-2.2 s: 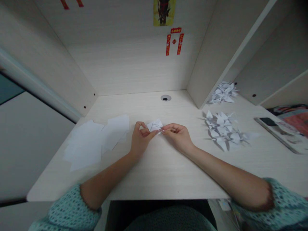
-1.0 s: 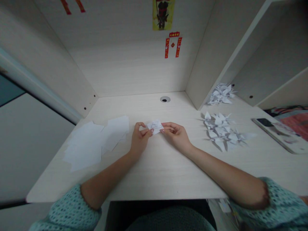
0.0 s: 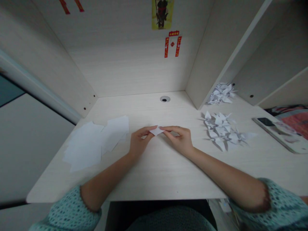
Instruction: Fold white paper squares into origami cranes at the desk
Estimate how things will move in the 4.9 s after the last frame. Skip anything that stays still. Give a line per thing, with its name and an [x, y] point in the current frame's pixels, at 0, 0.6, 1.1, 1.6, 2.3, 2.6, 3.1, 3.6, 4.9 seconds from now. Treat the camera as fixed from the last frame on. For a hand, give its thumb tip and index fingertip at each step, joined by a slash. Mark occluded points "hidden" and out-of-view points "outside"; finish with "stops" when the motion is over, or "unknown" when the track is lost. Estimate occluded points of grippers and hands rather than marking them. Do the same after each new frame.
partly folded white origami paper: [157, 131] [156, 126] [156, 126] [156, 124] [156, 124] [156, 124] [156, 124] [156, 125] [159, 131]
left hand: [155, 133]/[157, 127] [152, 131]/[154, 129] [153, 132]/[154, 129] [156, 131]/[155, 129] [156, 131]/[153, 131] [155, 130]/[153, 129] [155, 130]/[153, 130] [155, 130]/[144, 131] [158, 135]/[155, 128]
right hand: [163, 132]/[160, 129] [162, 132]/[161, 127] [161, 134]/[161, 130] [161, 132]/[160, 129] [162, 130]/[162, 128] [161, 131]/[162, 128] [161, 131]/[162, 128] [162, 130]/[167, 126] [158, 136]/[160, 123]

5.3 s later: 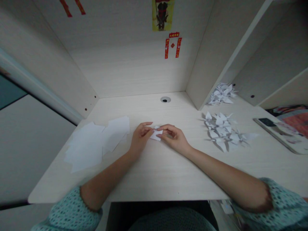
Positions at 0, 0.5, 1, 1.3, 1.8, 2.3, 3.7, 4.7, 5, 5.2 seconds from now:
partly folded white origami paper: [156, 133] [158, 128] [159, 128] [159, 128] [161, 126] stops
right hand: [158, 136]/[158, 131] [158, 138]/[157, 127] [161, 134]/[159, 128] [161, 135]/[159, 129] [162, 131]/[161, 130] [161, 133]/[161, 131] [162, 131]/[162, 130] stops

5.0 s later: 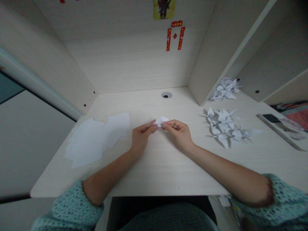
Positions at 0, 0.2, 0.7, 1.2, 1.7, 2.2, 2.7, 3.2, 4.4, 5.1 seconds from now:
partly folded white origami paper: [161, 122] [161, 122] [160, 124] [157, 124] [158, 124] [159, 125] [163, 127] [164, 126] [162, 129] [164, 131]
left hand: [156, 126]/[155, 121] [157, 127]/[156, 121] [160, 130]/[158, 123] [158, 128]/[158, 129] [159, 128]/[157, 130] [158, 128]/[158, 131] [159, 130]/[159, 134] [160, 131]/[157, 136] [159, 131]/[158, 136] [158, 129]/[159, 133]

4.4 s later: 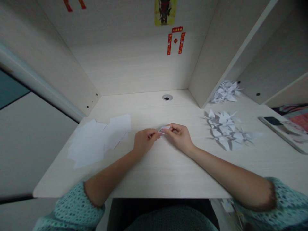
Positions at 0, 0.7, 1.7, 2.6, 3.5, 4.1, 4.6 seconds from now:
partly folded white origami paper: [164, 130] [165, 133] [158, 125] [156, 125] [156, 125] [156, 126] [162, 131]
left hand: [160, 133]/[159, 137] [159, 130]/[160, 135] [154, 126]/[154, 131] [151, 125]/[150, 132] [160, 130]/[155, 120] [159, 131]/[155, 120] [164, 137]/[162, 128]
right hand: [162, 129]/[163, 132] [166, 128]/[160, 126] [164, 129]/[163, 124] [164, 132]/[158, 131] [162, 131]/[161, 131] [164, 129]/[163, 130] [166, 133]/[162, 127]

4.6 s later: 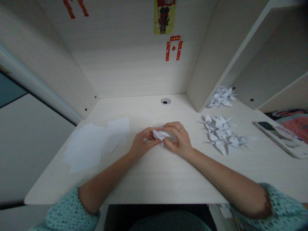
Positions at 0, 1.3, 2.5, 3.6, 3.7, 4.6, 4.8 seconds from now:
partly folded white origami paper: [160, 135] [158, 133] [156, 131] [153, 131] [153, 131] [155, 132] [156, 133]
left hand: [162, 141]/[160, 132] [159, 138]/[158, 131] [155, 135]/[155, 126] stops
right hand: [164, 137]/[160, 131] [165, 129]/[167, 129] [162, 135]/[158, 128] [163, 135]/[157, 130] [164, 135]/[157, 131] [162, 133]/[159, 125] [159, 137]/[158, 125]

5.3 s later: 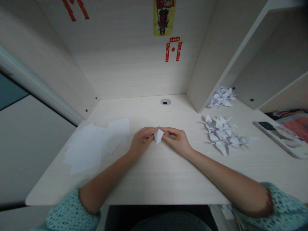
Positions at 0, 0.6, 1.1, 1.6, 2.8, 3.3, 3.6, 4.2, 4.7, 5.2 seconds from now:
partly folded white origami paper: [158, 135] [161, 132] [162, 132] [163, 131] [162, 134] [162, 134] [161, 135] [161, 136] [159, 133] [159, 133]
left hand: [154, 136]/[160, 129] [160, 142]/[162, 131] [155, 135]/[156, 133] [156, 136]/[157, 132] [158, 140]/[160, 137] [160, 144]/[162, 141] [159, 139]/[157, 124] [160, 137]/[162, 135] [157, 135]/[160, 132] [159, 136]/[159, 130]
right hand: [161, 136]/[159, 130] [164, 135]/[162, 123] [163, 134]/[160, 127] [165, 134]/[161, 126] [162, 135]/[159, 129] [161, 136]/[158, 131] [162, 135]/[159, 130] [162, 136]/[157, 132] [162, 135]/[159, 129] [162, 133]/[159, 130]

